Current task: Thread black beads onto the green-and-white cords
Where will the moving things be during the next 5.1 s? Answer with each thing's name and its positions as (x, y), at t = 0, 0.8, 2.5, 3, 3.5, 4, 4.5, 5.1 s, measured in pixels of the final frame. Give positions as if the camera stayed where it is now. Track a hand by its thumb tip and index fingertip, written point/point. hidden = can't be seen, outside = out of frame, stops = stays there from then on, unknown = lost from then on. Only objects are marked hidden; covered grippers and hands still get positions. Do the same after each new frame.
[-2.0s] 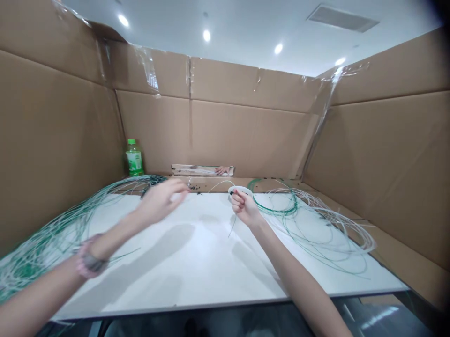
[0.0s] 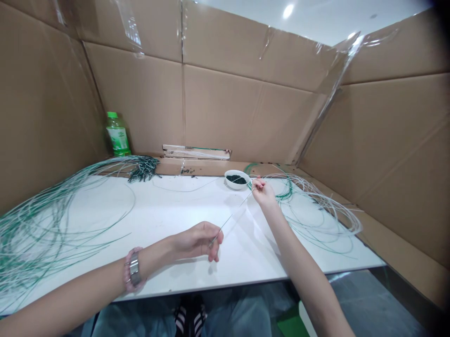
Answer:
thin white cord: (235, 212) (210, 206) (97, 153) (173, 206) (136, 229) (186, 217) (184, 220) (183, 222)
left hand: (220, 232)/(217, 246) (213, 207)/(216, 215) (52, 115)/(53, 117) (131, 192)/(126, 188) (219, 205)/(223, 208) (205, 193)/(204, 199) (196, 187)/(197, 192) (196, 188)/(198, 192)
right hand: (263, 170)/(256, 169) (211, 193)/(205, 195) (241, 200)/(246, 208) (220, 207)/(223, 208) (212, 211)/(203, 213) (231, 181)/(230, 175) (230, 183)/(233, 181) (231, 179)/(234, 177)

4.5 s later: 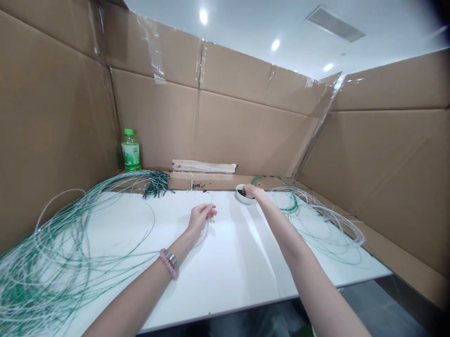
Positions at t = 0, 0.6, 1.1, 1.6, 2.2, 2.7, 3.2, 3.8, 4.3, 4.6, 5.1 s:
pinch of small black beads: hidden (244, 194) (236, 207) (236, 212) stops
right hand: (241, 197)/(242, 195) (241, 194)/(243, 191) (233, 206)/(233, 204) (232, 207)/(232, 205) unknown

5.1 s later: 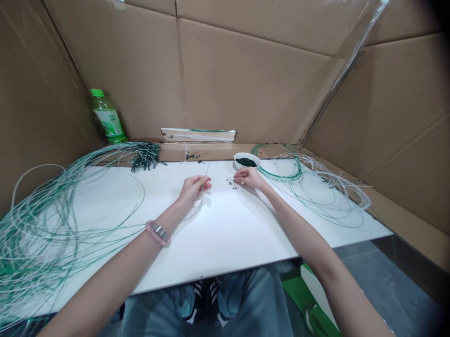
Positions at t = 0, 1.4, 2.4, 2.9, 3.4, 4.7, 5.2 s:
right hand: (233, 177)/(233, 177) (237, 160)/(238, 157) (241, 161)/(242, 160) (239, 161)/(239, 160) (234, 176)/(233, 175) (239, 162)/(241, 160) (238, 162)/(240, 159)

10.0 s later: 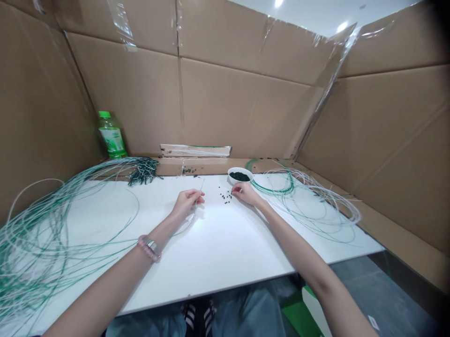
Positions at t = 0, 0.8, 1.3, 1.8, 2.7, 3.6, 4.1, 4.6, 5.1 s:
thin white cord: (188, 226) (188, 225) (194, 228) (204, 226) (203, 238) (204, 239) (213, 224) (219, 219) (220, 180)
single black bead: hidden hidden hidden hidden hidden hidden hidden (219, 186) (215, 116)
left hand: (204, 192)/(203, 196) (204, 192)/(204, 197) (208, 191)/(209, 196) (219, 200)/(219, 207) (213, 198)/(211, 201) (214, 199)/(211, 202) (215, 187)/(213, 188) (225, 186)/(225, 183) (219, 116)/(208, 112)
right hand: (229, 193)/(228, 189) (235, 177)/(235, 174) (219, 182)/(217, 181) (216, 190)/(212, 191) (211, 196)/(213, 204) (212, 196)/(214, 201) (231, 179)/(229, 180) (233, 177)/(231, 177) (247, 112)/(245, 117)

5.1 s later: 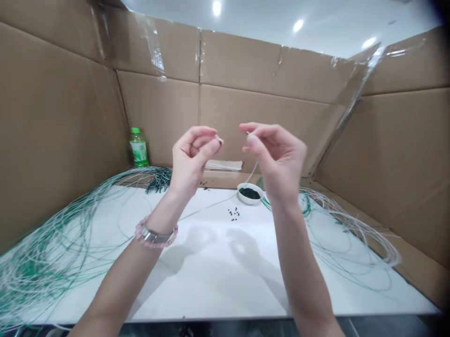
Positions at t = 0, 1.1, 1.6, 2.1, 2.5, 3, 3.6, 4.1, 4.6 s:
thin white cord: (219, 202) (208, 204) (206, 204) (207, 203) (206, 204) stops
left hand: (223, 144)/(216, 137) (218, 143)/(212, 142) (219, 144)/(211, 142) (220, 148)/(218, 143) (224, 150)/(224, 148) (220, 148)/(218, 150) (216, 144)/(214, 148) (217, 145)/(215, 149) (222, 149)/(222, 148)
right hand: (248, 141)/(247, 146) (226, 154)/(224, 155) (223, 156)/(223, 154) (226, 154)/(222, 153) (225, 149)/(224, 154) (224, 151)/(218, 153) (226, 153)/(219, 157) (227, 156)/(219, 159) (228, 154)/(219, 155)

